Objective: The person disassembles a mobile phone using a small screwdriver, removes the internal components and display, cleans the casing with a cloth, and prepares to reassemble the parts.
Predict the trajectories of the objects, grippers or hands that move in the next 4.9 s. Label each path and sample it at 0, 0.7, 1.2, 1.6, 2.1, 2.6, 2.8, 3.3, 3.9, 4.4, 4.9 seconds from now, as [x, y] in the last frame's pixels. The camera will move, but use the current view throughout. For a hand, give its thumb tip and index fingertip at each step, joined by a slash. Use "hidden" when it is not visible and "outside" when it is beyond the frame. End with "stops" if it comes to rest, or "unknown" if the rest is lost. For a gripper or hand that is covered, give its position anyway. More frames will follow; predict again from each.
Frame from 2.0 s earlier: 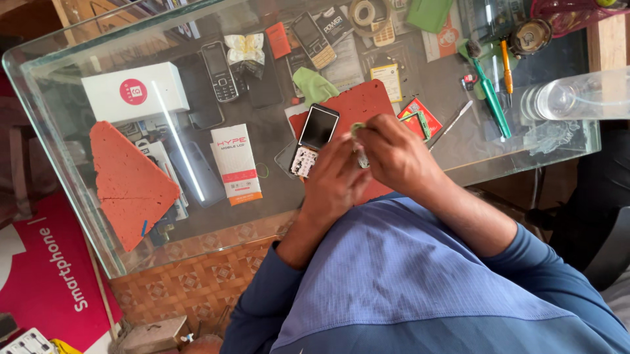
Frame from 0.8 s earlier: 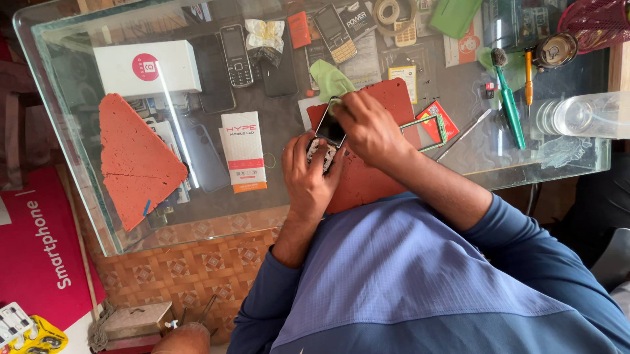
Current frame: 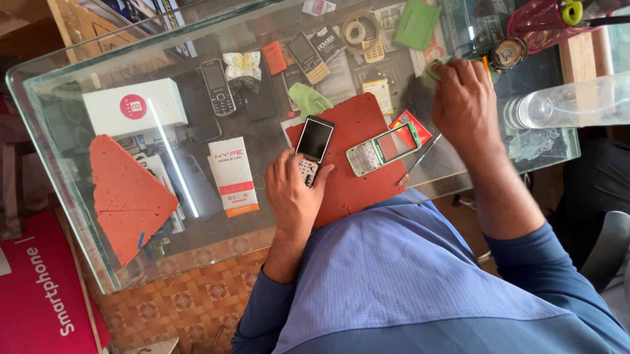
black keypad phone body: [312, 150] [315, 160] [313, 162] [311, 163] [321, 157] [317, 150] [320, 149] [312, 148] [319, 145] [336, 153] [346, 160]
light green phone front cover: [384, 149] [378, 157] [375, 165] [374, 164] [359, 147] [360, 139] [360, 138] [351, 139] [333, 145] [335, 154] [347, 161]
green cleaning cloth: [437, 69] [451, 81] stops
left hand: [329, 167]/[300, 154] [331, 174]/[305, 152] [323, 163]/[310, 147] [303, 156]/[305, 145] [339, 168]/[317, 140] [347, 163]/[312, 128] [348, 163]/[313, 126] [338, 156]/[299, 121] [294, 148]/[331, 124] [303, 149]/[349, 134] [321, 156]/[362, 139]
right hand: [433, 93]/[431, 72] [373, 166]/[365, 144] [372, 167]/[368, 145] [371, 178]/[360, 148] [375, 182]/[375, 180] [383, 167]/[374, 160] [384, 164]/[374, 158] [379, 171]/[371, 151] [363, 171]/[359, 153] [358, 202]/[368, 135] [347, 210]/[356, 120]

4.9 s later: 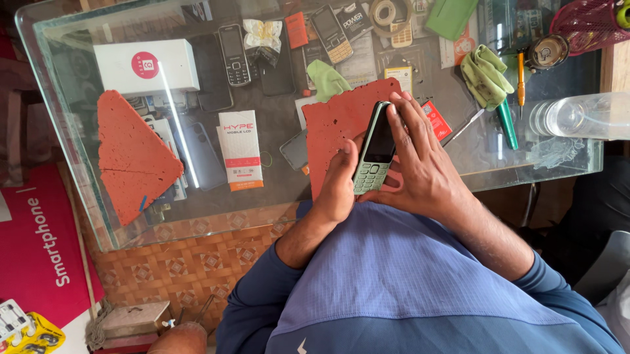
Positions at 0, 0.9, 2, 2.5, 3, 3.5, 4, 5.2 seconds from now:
black keypad phone body: [372, 148] [410, 179] [414, 183] [412, 184] [390, 151] [376, 142] [372, 138] [376, 144]
light green phone front cover: [376, 149] [415, 182] [417, 187] [415, 188] [393, 151] [384, 142] [397, 124] [403, 122]
left hand: [347, 140]/[389, 128] [400, 202]/[401, 171] [393, 205]/[399, 180] [391, 203]/[398, 178] [358, 157]/[397, 148] [382, 169]/[363, 117] [382, 168]/[355, 116] [391, 185]/[361, 131]
right hand: [363, 200]/[391, 106] [413, 185]/[418, 172] [426, 190]/[423, 172] [428, 184]/[425, 169] [377, 220]/[401, 119] [386, 211]/[391, 140] [421, 158]/[422, 124] [420, 142]/[423, 131]

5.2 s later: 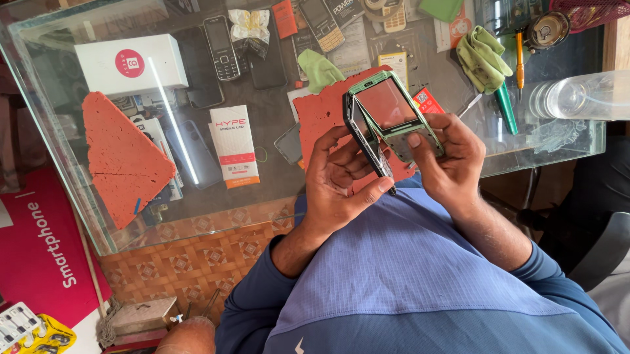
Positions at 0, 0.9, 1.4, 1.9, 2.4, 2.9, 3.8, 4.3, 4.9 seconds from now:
black keypad phone body: [368, 141] [377, 151] [362, 143] [376, 155] [370, 155] [376, 152] [382, 161] [401, 166] [413, 204]
light green phone front cover: [396, 116] [404, 126] [388, 150] [384, 167] [391, 160] [414, 175] [384, 161] [405, 168] [418, 208]
left hand: [385, 183]/[352, 128] [394, 195]/[361, 140] [367, 177]/[337, 112] [364, 181]/[366, 116] [361, 182]/[367, 117] [353, 180]/[362, 116] [362, 185]/[379, 121] [381, 188]/[388, 160] [396, 219]/[391, 188]
right hand: [415, 136]/[417, 124] [430, 132]/[431, 132] [396, 169]/[399, 137] [382, 236]/[384, 126] [377, 226]/[394, 120] [426, 254]/[421, 119] [380, 226]/[388, 112] [400, 197]/[421, 133] [398, 221]/[408, 198]

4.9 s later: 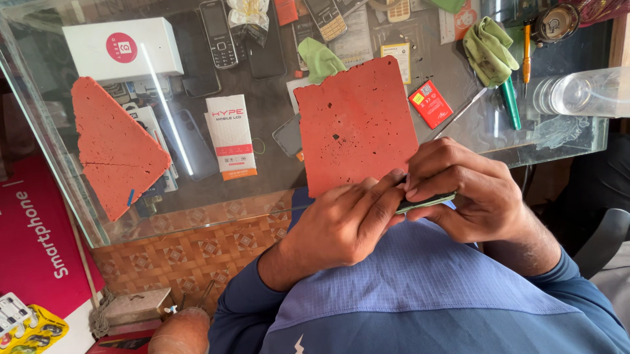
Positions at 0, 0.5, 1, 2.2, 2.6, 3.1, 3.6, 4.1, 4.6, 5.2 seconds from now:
black keypad phone body: [418, 200] [420, 206] [415, 194] [400, 187] [389, 172] [368, 174] [383, 183] [369, 175] [377, 182] [378, 178]
light green phone front cover: [423, 205] [428, 210] [417, 202] [401, 181] [384, 168] [367, 168] [382, 175] [366, 171] [374, 177] [376, 174]
left hand: [400, 215]/[396, 183] [405, 221]/[399, 190] [388, 214]/[390, 192] [374, 199]/[378, 177] [357, 180]/[366, 160] [374, 187]/[366, 153] [371, 181]/[379, 163] [346, 182]/[363, 161] [345, 181]/[358, 166] [364, 183]/[371, 163]
right hand: [403, 217]/[415, 193] [409, 220]/[417, 198] [429, 189]/[430, 176] [415, 179]/[423, 162] [416, 166]/[419, 147] [383, 171]/[391, 155] [387, 173]/[396, 165] [382, 173]/[386, 166] stops

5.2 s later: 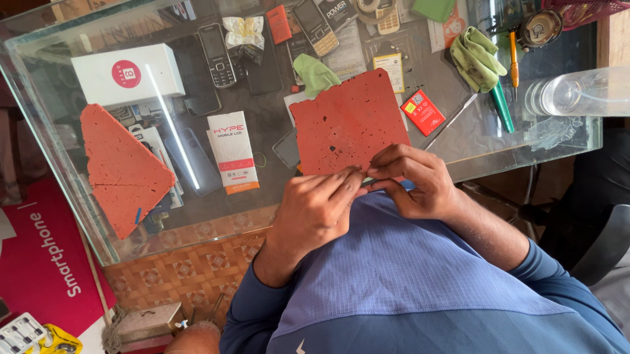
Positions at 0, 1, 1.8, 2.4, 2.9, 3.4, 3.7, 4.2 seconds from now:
black keypad phone body: [370, 184] [334, 147] [348, 143] [342, 137] [291, 135] [234, 140] [274, 136] [244, 136]
light green phone front cover: [368, 180] [334, 150] [348, 146] [342, 140] [291, 137] [235, 142] [275, 138] [245, 138]
green cleaning cloth: [477, 59] [477, 59] [477, 59] [477, 59] [477, 59] [477, 59] [477, 59] [555, 29]
red phone battery: [423, 112] [418, 116] [391, 155] [401, 140] [369, 156] stops
left hand: [357, 190]/[362, 170] [306, 131]/[344, 115] [324, 128]/[362, 122] [312, 129]/[354, 112] [266, 144]/[277, 108] [211, 157]/[213, 119] [248, 148]/[254, 113] [218, 149]/[225, 113]
right hand: [376, 182]/[381, 174] [418, 118]/[420, 109] [398, 162]/[399, 164] [399, 146]/[406, 137] [390, 141]/[387, 128] [498, 85]/[484, 78] [456, 100]/[476, 77] [552, 36]/[555, 39]

